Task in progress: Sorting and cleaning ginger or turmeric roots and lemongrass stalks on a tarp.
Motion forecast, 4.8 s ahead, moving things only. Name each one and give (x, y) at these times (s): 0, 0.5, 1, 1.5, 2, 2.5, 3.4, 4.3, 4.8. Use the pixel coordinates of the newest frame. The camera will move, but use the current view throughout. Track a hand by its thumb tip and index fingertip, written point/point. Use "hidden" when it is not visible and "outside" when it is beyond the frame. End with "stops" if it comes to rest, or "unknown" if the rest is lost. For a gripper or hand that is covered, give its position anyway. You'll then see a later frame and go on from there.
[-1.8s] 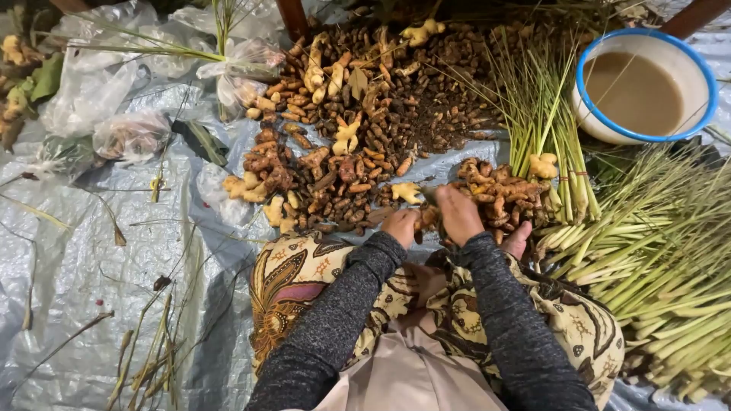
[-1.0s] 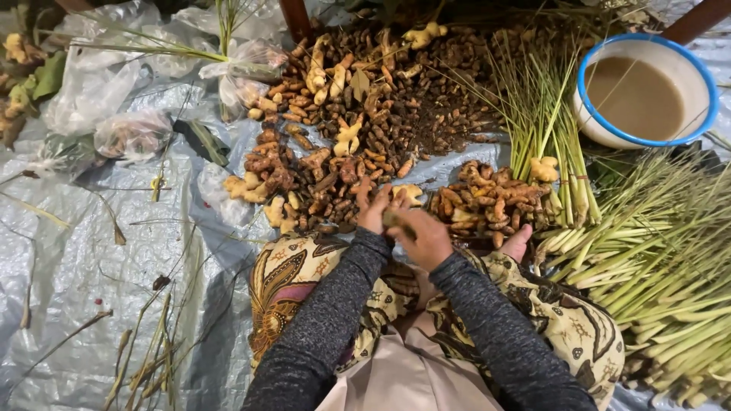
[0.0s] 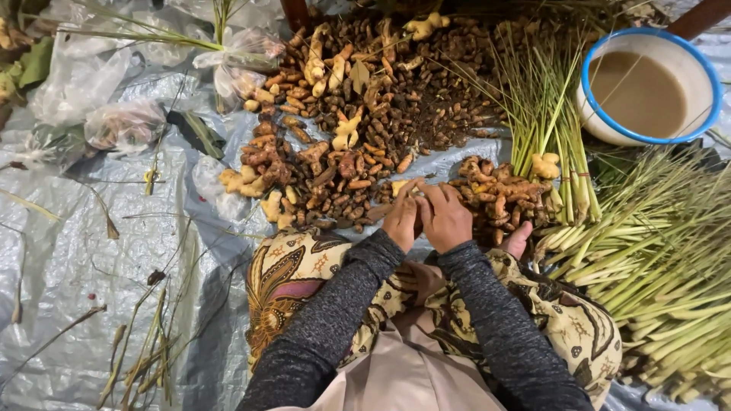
dark green scouring pad: (418, 196) (422, 210) (539, 169) (546, 174) (553, 179) (553, 206) (448, 205) (431, 213) (466, 197)
long orange turmeric root: (411, 200) (416, 212) (515, 149) (491, 166) (501, 170) stops
knobby brown turmeric root: hidden hidden hidden hidden (344, 167) (376, 161) (429, 210) (421, 219) (404, 199)
left hand: (406, 194)/(418, 176) (409, 193)/(410, 174) (387, 182)/(392, 171) (408, 200)/(412, 196) (363, 178)/(361, 153) (384, 166)/(371, 155) (418, 207)/(429, 200) (420, 207)/(428, 208) (412, 198)/(404, 185)
right hand: (419, 199)/(420, 184) (420, 203)/(427, 202) (522, 167)/(533, 162) (497, 182)/(505, 175) (583, 171)/(580, 167) (578, 179)/(567, 186) (461, 182)/(441, 178) (437, 196)/(436, 200) (461, 190)/(460, 185)

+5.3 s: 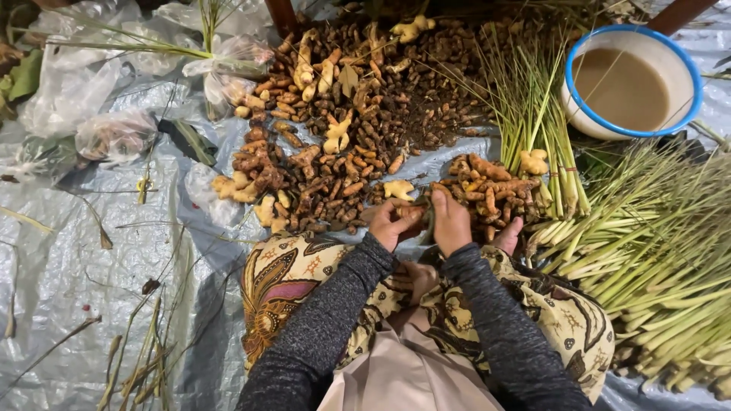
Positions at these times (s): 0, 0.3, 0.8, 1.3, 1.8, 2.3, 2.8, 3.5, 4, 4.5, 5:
dark green scouring pad: (432, 211) (433, 206) (434, 209) (421, 221) (429, 236) (418, 224) (423, 229) (492, 196) (526, 180) (535, 168) (545, 154)
knobby brown turmeric root: (409, 211) (415, 209) (416, 223) (415, 227) (421, 242) (414, 224) (420, 234) (504, 181) (518, 169) (511, 167) (512, 164)
left hand: (422, 214)/(411, 205) (413, 201)/(410, 207) (404, 203)/(419, 229) (421, 219)/(409, 243) (411, 212)/(412, 215) (408, 208)/(411, 207) (419, 216)/(413, 245) (404, 205)/(400, 229) (411, 210)/(409, 225) (416, 212)/(416, 215) (346, 147)/(351, 121)
right hand: (433, 193)/(432, 202) (452, 184)/(422, 180) (447, 191)/(439, 201) (422, 205)/(430, 211) (417, 211)/(413, 222) (413, 213)/(427, 208) (425, 209)/(427, 209) (490, 166)/(497, 173) (520, 180)/(529, 174) (514, 177)/(521, 167) (551, 161)/(558, 139)

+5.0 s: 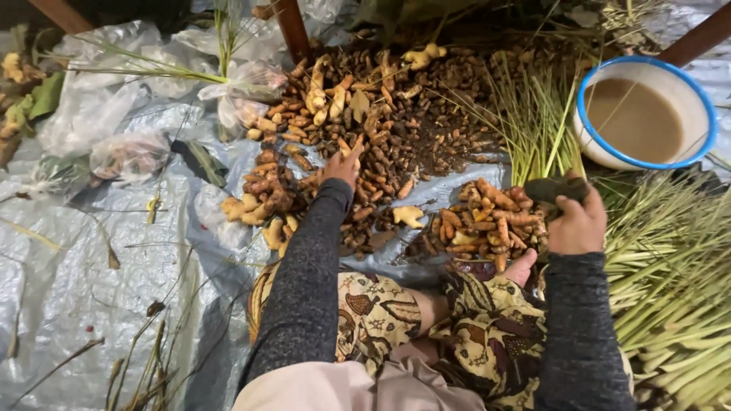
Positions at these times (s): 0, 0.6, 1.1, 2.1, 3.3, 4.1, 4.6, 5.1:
dark green scouring pad: (555, 191) (447, 224) (462, 226) (421, 245) (431, 240) (452, 235) (428, 244) (460, 247)
pale yellow branched ginger root: (348, 150) (424, 205) (442, 247) (399, 234) (419, 246) (432, 249) (416, 257) (439, 260)
left hand: (353, 174)/(358, 149) (425, 221)/(427, 226) (439, 257)/(437, 250) (391, 215)/(413, 207) (420, 241)/(416, 240) (416, 225)/(428, 230) (417, 217)/(435, 226) (436, 250)/(435, 212)
right hand: (561, 199)/(568, 177) (459, 223)/(469, 203) (464, 212)/(459, 219) (421, 248)/(413, 235) (418, 243)/(428, 224) (453, 228)/(454, 221) (425, 241)/(421, 230) (453, 248)/(446, 217)

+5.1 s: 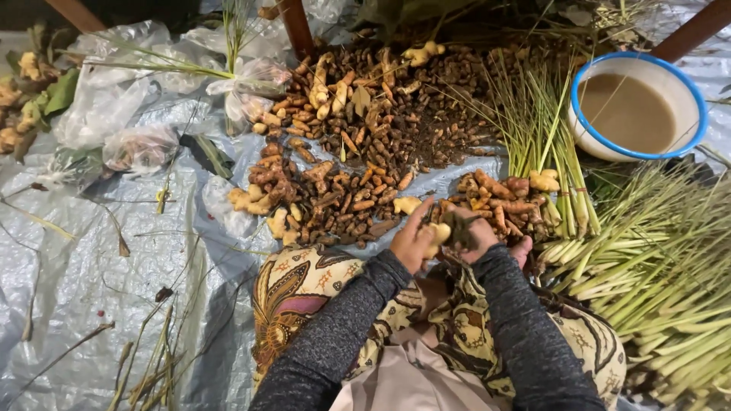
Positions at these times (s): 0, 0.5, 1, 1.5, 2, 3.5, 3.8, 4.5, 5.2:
dark green scouring pad: (458, 231) (442, 219) (447, 218) (433, 222) (451, 232) (518, 190) (457, 198) (414, 218) (444, 211)
pale yellow branched ginger root: (436, 236) (433, 243) (427, 244) (408, 209) (421, 211) (500, 196) stops
stubby tan turmeric root: hidden hidden hidden hidden hidden (350, 164) (409, 219) (405, 240) (423, 216)
left hand: (434, 229)/(434, 193) (432, 229)/(431, 196) (422, 221)/(431, 214) (412, 207)/(404, 205) (408, 204)/(413, 194) (360, 177)/(345, 161) (406, 215)/(407, 211) (398, 207)/(424, 226) (425, 225)/(426, 208)
right hand: (451, 232)/(444, 202) (442, 205)/(440, 215) (436, 210)/(433, 217) (424, 220)/(422, 204) (454, 203)/(449, 208) (524, 180)/(523, 163) (451, 221)/(461, 194) (412, 224)/(414, 199) (443, 207)/(444, 210)

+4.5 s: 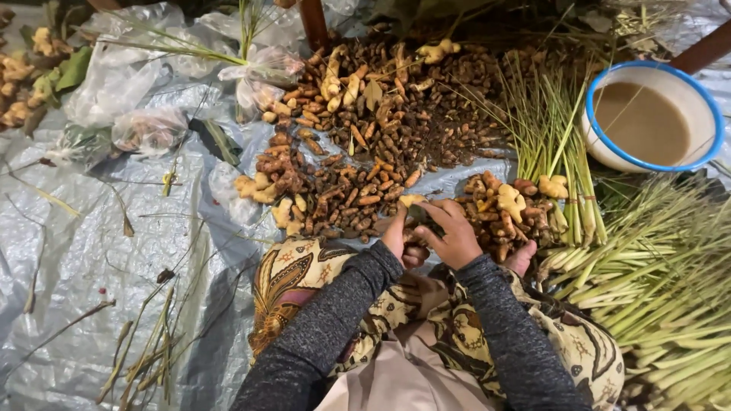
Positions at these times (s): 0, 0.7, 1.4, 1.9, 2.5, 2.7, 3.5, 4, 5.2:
dark green scouring pad: (421, 219) (452, 214) (472, 218) (426, 225) (453, 220) (424, 217) (425, 218) (466, 219) (443, 226)
stubby tan turmeric root: (411, 241) (432, 218) (430, 217) (411, 226) (416, 214) (409, 217) (419, 241) (436, 236) (422, 216)
left hand: (407, 207)/(431, 228) (433, 227)/(435, 210) (431, 213)/(433, 204) (409, 206)/(410, 200) (402, 199)/(403, 201) (401, 210)/(407, 206) (434, 234)/(426, 231) (428, 222)/(436, 237) (430, 222)/(416, 201)
right hand: (420, 225)/(423, 200) (452, 210)/(452, 213) (474, 201)/(465, 205) (423, 225)/(429, 211) (465, 198)/(450, 210) (418, 226)/(422, 200) (420, 217)/(429, 214) (476, 193)/(469, 199) (444, 212)/(444, 215)

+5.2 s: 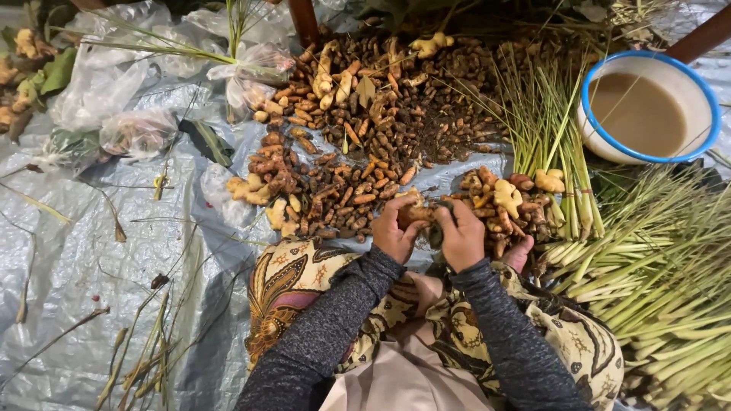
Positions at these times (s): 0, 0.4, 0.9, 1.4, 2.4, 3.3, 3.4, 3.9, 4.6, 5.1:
dark green scouring pad: (440, 221) (433, 220) (447, 233) (428, 232) (426, 241) (435, 241) (443, 240) (430, 219) (448, 202) hidden
stubby tan turmeric root: (418, 212) (414, 204) (424, 220) (423, 221) (421, 231) (428, 257) (433, 254) (406, 213) (431, 188) (463, 175)
left hand: (426, 218)/(412, 197) (423, 207)/(410, 199) (432, 235)/(411, 193) (426, 226)/(429, 199) (421, 214)/(425, 224) (427, 226)/(422, 246) (432, 225)/(420, 240) (401, 198)/(417, 200) (386, 194)/(384, 184) (416, 217)/(413, 212)
right hand: (441, 208)/(441, 210) (443, 205)/(429, 198) (457, 203)/(447, 204) (431, 216)/(431, 224) (429, 207)/(436, 211) (435, 207)/(435, 215) (442, 202)/(433, 212) (438, 207)/(431, 199) (436, 194)/(448, 193) (458, 177)/(465, 178)

